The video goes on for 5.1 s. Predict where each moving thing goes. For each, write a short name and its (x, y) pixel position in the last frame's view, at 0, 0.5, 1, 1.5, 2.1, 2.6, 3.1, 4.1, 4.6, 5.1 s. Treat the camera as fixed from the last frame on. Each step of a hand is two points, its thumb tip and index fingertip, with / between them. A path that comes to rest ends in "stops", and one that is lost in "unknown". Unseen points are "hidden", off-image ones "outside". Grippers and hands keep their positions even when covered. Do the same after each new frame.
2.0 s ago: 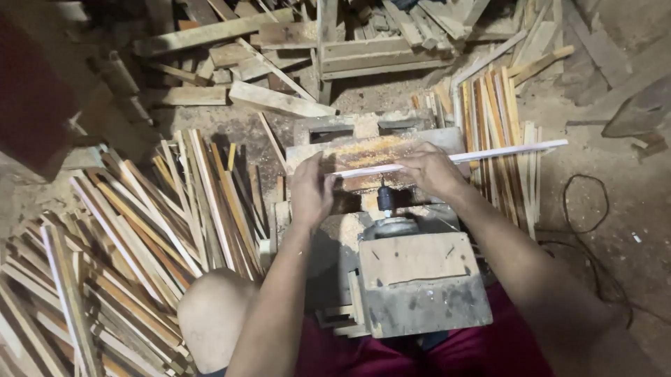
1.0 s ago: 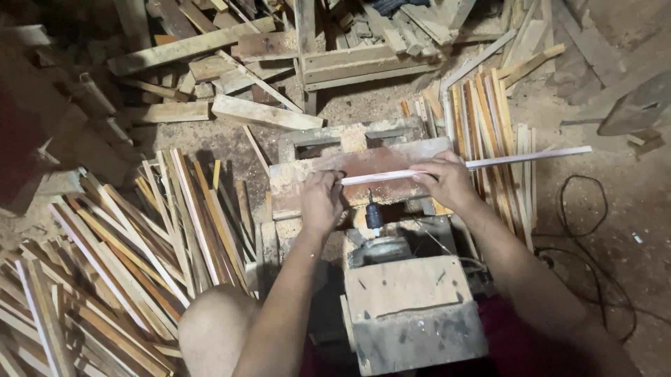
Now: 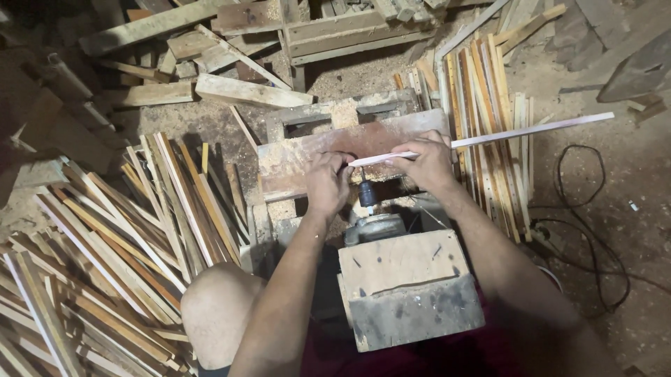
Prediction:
long pale pink wooden strip: (471, 141) (474, 142) (474, 144) (475, 144) (468, 142) (464, 145) (464, 148) (453, 146) (454, 153) (445, 148)
left hand: (349, 168)/(351, 161) (348, 171)/(353, 164) (350, 173)/(352, 166) (350, 175)/(354, 169) (345, 167)/(346, 159) (343, 172)/(344, 166) (344, 178)/(345, 171) (332, 172)/(331, 167) (329, 183)/(334, 175) (337, 170)/(337, 161)
right hand: (387, 165)/(395, 153) (389, 167)/(396, 157) (388, 169)/(395, 159) (388, 171)/(395, 160) (377, 166)/(384, 155) (376, 168)/(383, 159) (378, 174)/(384, 163) (396, 167)/(405, 154) (398, 174)/(405, 161) (383, 167)/(393, 155)

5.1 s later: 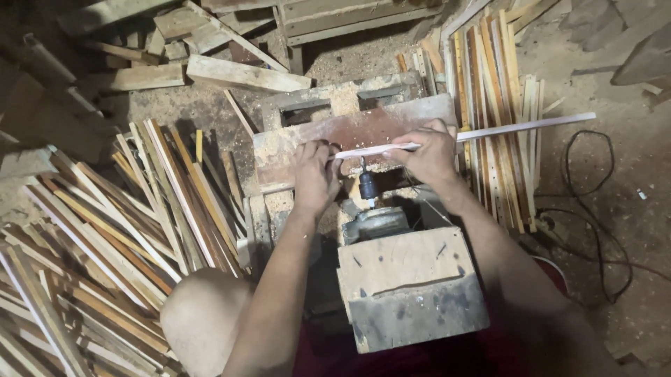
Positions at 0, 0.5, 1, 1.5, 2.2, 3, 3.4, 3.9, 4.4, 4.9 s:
long pale pink wooden strip: (451, 138) (447, 140) (449, 140) (433, 137) (438, 151) (424, 143) (425, 150) (411, 143) (412, 150) (402, 140)
left hand: (336, 162)/(335, 152) (336, 164)/(335, 159) (333, 166)/(332, 158) (333, 159)/(331, 153) (337, 171)/(335, 166) (342, 161)/(339, 154) (343, 170)/(342, 164) (328, 161)/(326, 154) (329, 168)/(326, 163) (340, 160)/(338, 150)
right hand: (384, 158)/(395, 145) (385, 160)/(392, 148) (385, 156)/(392, 144) (396, 153)/(405, 141) (400, 167)/(408, 154) (386, 159)/(395, 146) (387, 167)/(397, 155) (395, 155)/(405, 141) (394, 160)/(405, 149) (385, 155)/(396, 142)

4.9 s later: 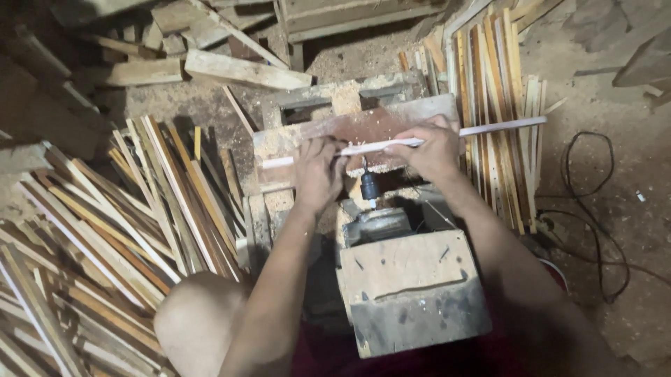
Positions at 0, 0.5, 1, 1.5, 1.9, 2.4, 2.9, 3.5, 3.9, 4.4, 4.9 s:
long pale pink wooden strip: (405, 142) (399, 150) (400, 153) (385, 152) (384, 154) (376, 149) (370, 153) (369, 153) (358, 156) (358, 166) (345, 157)
left hand: (342, 162)/(340, 152) (340, 165)/(339, 157) (342, 165)/(340, 158) (334, 165)/(332, 158) (333, 168)/(332, 162) (343, 161)/(339, 151) (335, 164)/(332, 158) (334, 163)/(329, 158) (328, 165)/(325, 157) (331, 174)/(327, 167) (338, 164)/(332, 155)
right hand: (387, 156)/(398, 144) (382, 161)/(394, 149) (384, 167)/(393, 157) (399, 158)/(411, 143) (398, 160)/(409, 148) (390, 158)/(401, 146) (381, 159)/(393, 148) (383, 161)/(394, 147) (401, 158)/(412, 146) (402, 166)/(412, 154) (387, 160)/(398, 147)

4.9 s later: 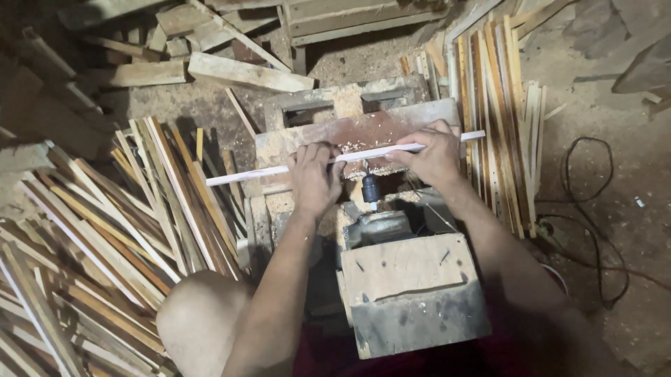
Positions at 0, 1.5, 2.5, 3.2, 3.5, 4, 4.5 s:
long pale pink wooden strip: (347, 157) (333, 160) (321, 162) (313, 169) (318, 172) (310, 160) (305, 170)

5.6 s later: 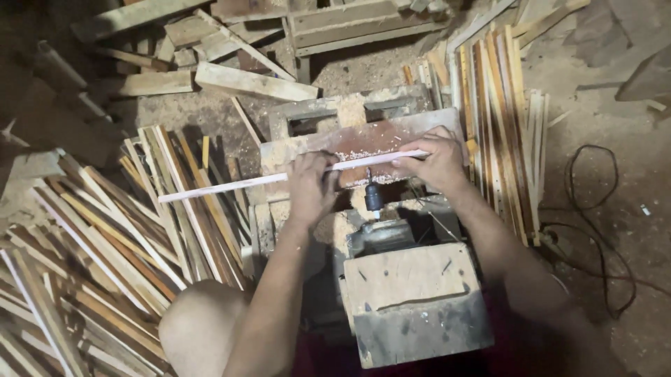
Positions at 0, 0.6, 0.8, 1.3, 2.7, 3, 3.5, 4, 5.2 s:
long pale pink wooden strip: (301, 173) (299, 180) (297, 183) (288, 174) (277, 180) (272, 181) (273, 187) (266, 179) (258, 187)
left hand: (334, 173)/(334, 162) (343, 176)/(338, 171) (343, 177)/(338, 174) (331, 169)/(331, 161) (333, 171)/(329, 165) (344, 171)/(341, 164) (344, 178)/(343, 173) (335, 167)/(332, 163) (345, 173)/(344, 168)
right hand: (396, 164)/(402, 149) (396, 170)/(403, 157) (397, 172)/(403, 160) (392, 163)/(397, 148) (391, 162)/(395, 147) (388, 167)/(391, 155) (389, 173)/(393, 161) (388, 163)/(392, 149) (387, 170)/(390, 160)

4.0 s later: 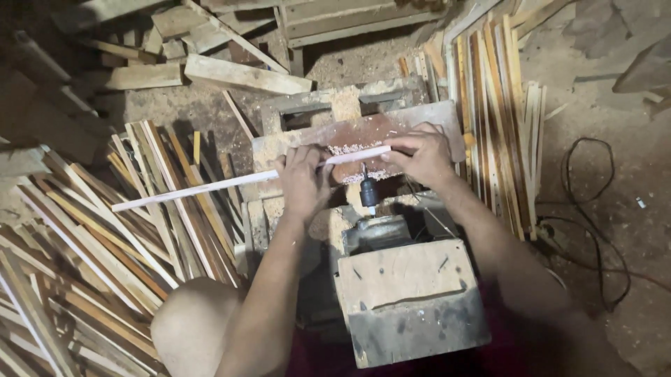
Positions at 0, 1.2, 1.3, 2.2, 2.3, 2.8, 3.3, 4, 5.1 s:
long pale pink wooden strip: (258, 177) (250, 185) (249, 181) (242, 186) (242, 187) (249, 183) (301, 115) (505, 155) hidden
left hand: (329, 164)/(326, 160) (340, 170)/(338, 165) (332, 169)/(330, 156) (345, 170)/(342, 163) (345, 173)/(342, 165) (327, 170)/(324, 151) (378, 156)/(391, 138) (531, 194)/(528, 156) (179, 252)/(178, 255)
right hand: (384, 159)/(387, 146) (382, 167)/(385, 157) (380, 160)/(381, 151) (376, 172)/(378, 161) (376, 172)/(378, 160) (378, 156)/(380, 146) (426, 166)/(420, 150) (507, 201)/(512, 199) (214, 226)/(209, 201)

